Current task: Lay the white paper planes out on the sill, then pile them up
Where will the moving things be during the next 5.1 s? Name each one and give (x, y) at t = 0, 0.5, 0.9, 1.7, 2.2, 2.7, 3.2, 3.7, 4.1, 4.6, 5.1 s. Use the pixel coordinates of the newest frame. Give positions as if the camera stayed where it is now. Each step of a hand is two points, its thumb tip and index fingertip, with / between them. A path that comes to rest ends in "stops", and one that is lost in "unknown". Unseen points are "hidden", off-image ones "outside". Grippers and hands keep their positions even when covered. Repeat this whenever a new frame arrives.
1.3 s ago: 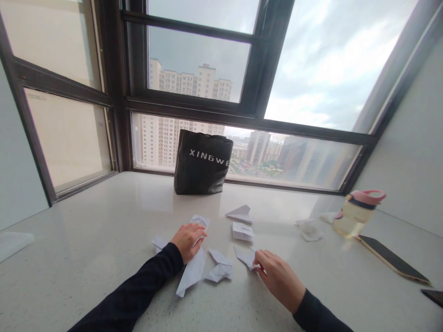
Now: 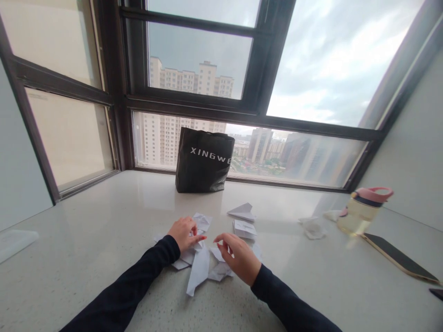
butterfly-shaped white folded paper: (217, 254) (216, 236) (215, 237) (217, 229) (223, 227) (251, 245) (249, 250) stops
long white paper plane: (199, 269) (207, 277) (200, 280) stops
left hand: (207, 237)/(194, 238) (214, 243)/(207, 243) (214, 245)/(206, 242) (213, 235)/(207, 217) (216, 242)/(214, 216) (209, 243)/(219, 230) (209, 241)/(219, 233) (201, 233)/(209, 225) stops
right hand: (221, 246)/(215, 246) (216, 242)/(215, 230) (216, 245)/(214, 237) (222, 235)/(227, 240) (230, 231)/(231, 236) (259, 246)/(263, 256) (260, 254)/(262, 262) (258, 254)/(264, 262) (257, 253)/(266, 260) (255, 260)/(250, 249) (254, 263)/(245, 252)

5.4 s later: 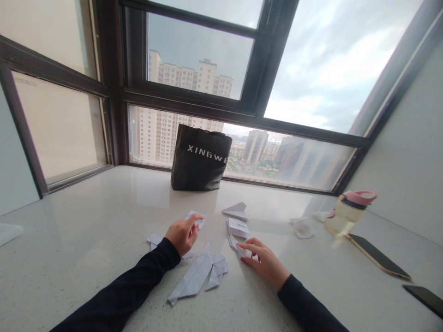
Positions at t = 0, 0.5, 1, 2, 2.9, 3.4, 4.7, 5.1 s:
squarish white folded paper: (195, 219) (195, 219) (195, 219) (195, 219) (221, 211) (243, 217) (237, 223) (237, 223)
left hand: (195, 230)/(202, 221) (195, 229)/(202, 221) (184, 216)/(188, 210) (194, 233)/(194, 227) (203, 233)/(213, 217) (195, 234)/(208, 230) (188, 231)/(178, 228) (183, 221)/(183, 211)
right hand: (243, 258)/(236, 247) (241, 254)/(235, 244) (242, 253)/(236, 243) (212, 242)/(203, 233) (228, 213)/(229, 210) (250, 212)/(253, 213) (239, 216)/(236, 214) (225, 222)/(222, 217)

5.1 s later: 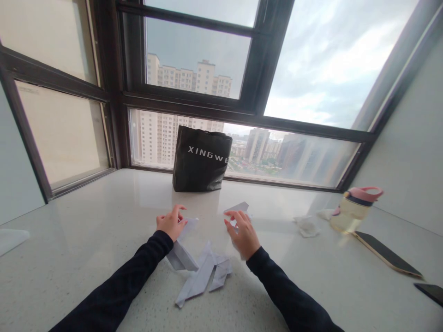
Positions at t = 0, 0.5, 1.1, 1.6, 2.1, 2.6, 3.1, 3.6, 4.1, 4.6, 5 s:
small winged white paper plane: (221, 273) (221, 273) (221, 264) (204, 247) (213, 246) (218, 218) (229, 223) (246, 239) stops
long white paper plane: (186, 230) (202, 212) (256, 277) (249, 273) (248, 272) (248, 272) (248, 272) (248, 272) (248, 272) (248, 272) (251, 274)
left hand: (185, 222)/(185, 212) (195, 213)/(192, 207) (227, 282)/(226, 250) (211, 260)/(207, 241) (216, 245)/(214, 242) (211, 231)/(205, 215) (212, 238)/(214, 222) (205, 236)/(214, 225) (203, 238)/(214, 233) (203, 237)/(214, 234) (200, 235)/(211, 233)
right hand: (227, 222)/(224, 217) (212, 232)/(214, 218) (264, 278)/(268, 277) (259, 270)/(265, 262) (214, 242)/(216, 235) (225, 223)/(230, 227) (236, 227)/(242, 230) (253, 239)/(261, 233) (250, 245)/(256, 238) (254, 239)/(258, 235) (267, 275)/(271, 270)

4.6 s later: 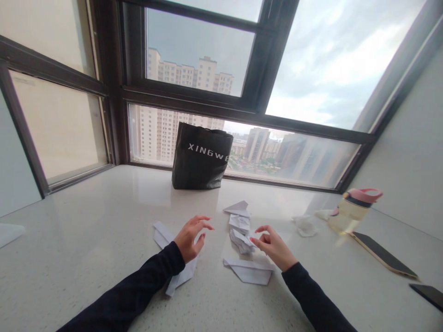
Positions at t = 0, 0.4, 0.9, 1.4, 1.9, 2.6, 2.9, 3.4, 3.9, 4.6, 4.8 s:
long white paper plane: (182, 276) (182, 276) (185, 272) (187, 273) (185, 272) (211, 278) (229, 260) (249, 263) (248, 266) stops
long white paper plane: (163, 236) (163, 236) (163, 236) (163, 236) (163, 236) (163, 236) (163, 236) (171, 243) stops
left hand: (202, 236)/(213, 232) (199, 234)/(210, 232) (197, 251)/(191, 232) (196, 250)/(187, 239) (197, 253)/(195, 236) (233, 258)/(223, 219) (227, 244)/(224, 221) (174, 251)/(183, 234) (164, 253)/(170, 238) (178, 242)/(180, 234) (188, 236)/(186, 229)
right hand: (253, 238)/(257, 234) (266, 274)/(270, 270) (262, 271)/(264, 263) (265, 281)/(263, 267) (262, 270)/(265, 264) (236, 251)/(234, 248) (244, 238)/(253, 245) (268, 257)/(275, 265) (264, 264)/(276, 267) (267, 258)/(274, 266) (270, 257)/(277, 270)

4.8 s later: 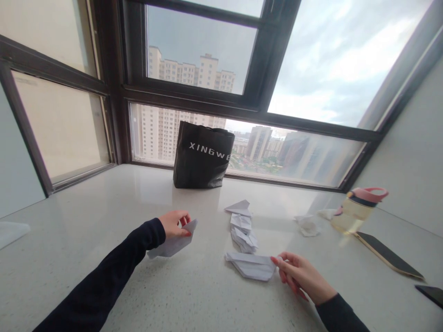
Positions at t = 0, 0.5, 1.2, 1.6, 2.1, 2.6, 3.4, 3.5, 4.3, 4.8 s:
long white paper plane: (173, 243) (183, 238) (188, 237) (194, 235) (209, 253) (239, 246) (251, 265) stops
left hand: (189, 235)/(187, 228) (202, 227)/(197, 225) (203, 223)/(201, 219) (209, 224)/(203, 228) (223, 246)/(209, 250) (225, 245)/(218, 251) (223, 254)/(228, 249) (227, 263)/(234, 255) (238, 299)/(244, 270) (239, 299)/(244, 268)
right hand: (271, 257)/(278, 269) (267, 261)/(276, 271) (267, 263)/(278, 268) (266, 263)/(278, 265) (258, 250)/(258, 249) (258, 239)/(262, 253) (271, 258)/(281, 272) (269, 259)/(280, 273) (267, 261)/(274, 260) (266, 264)/(273, 261)

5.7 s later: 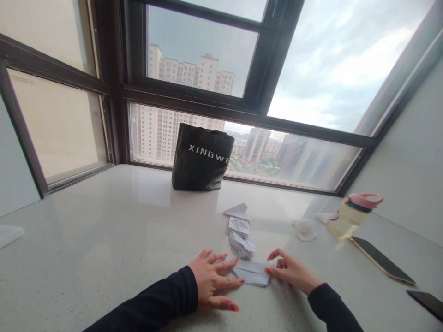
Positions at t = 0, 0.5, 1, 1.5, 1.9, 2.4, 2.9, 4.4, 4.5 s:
left hand: (235, 314)/(244, 286) (235, 319)/(245, 286) (209, 237)/(213, 224) (191, 223)/(193, 220) (193, 235)/(199, 230) (193, 235)/(199, 230) unknown
right hand: (263, 268)/(269, 263) (266, 262)/(272, 264) (240, 243)/(242, 251) (181, 257)/(178, 239) (183, 261)/(179, 245) stops

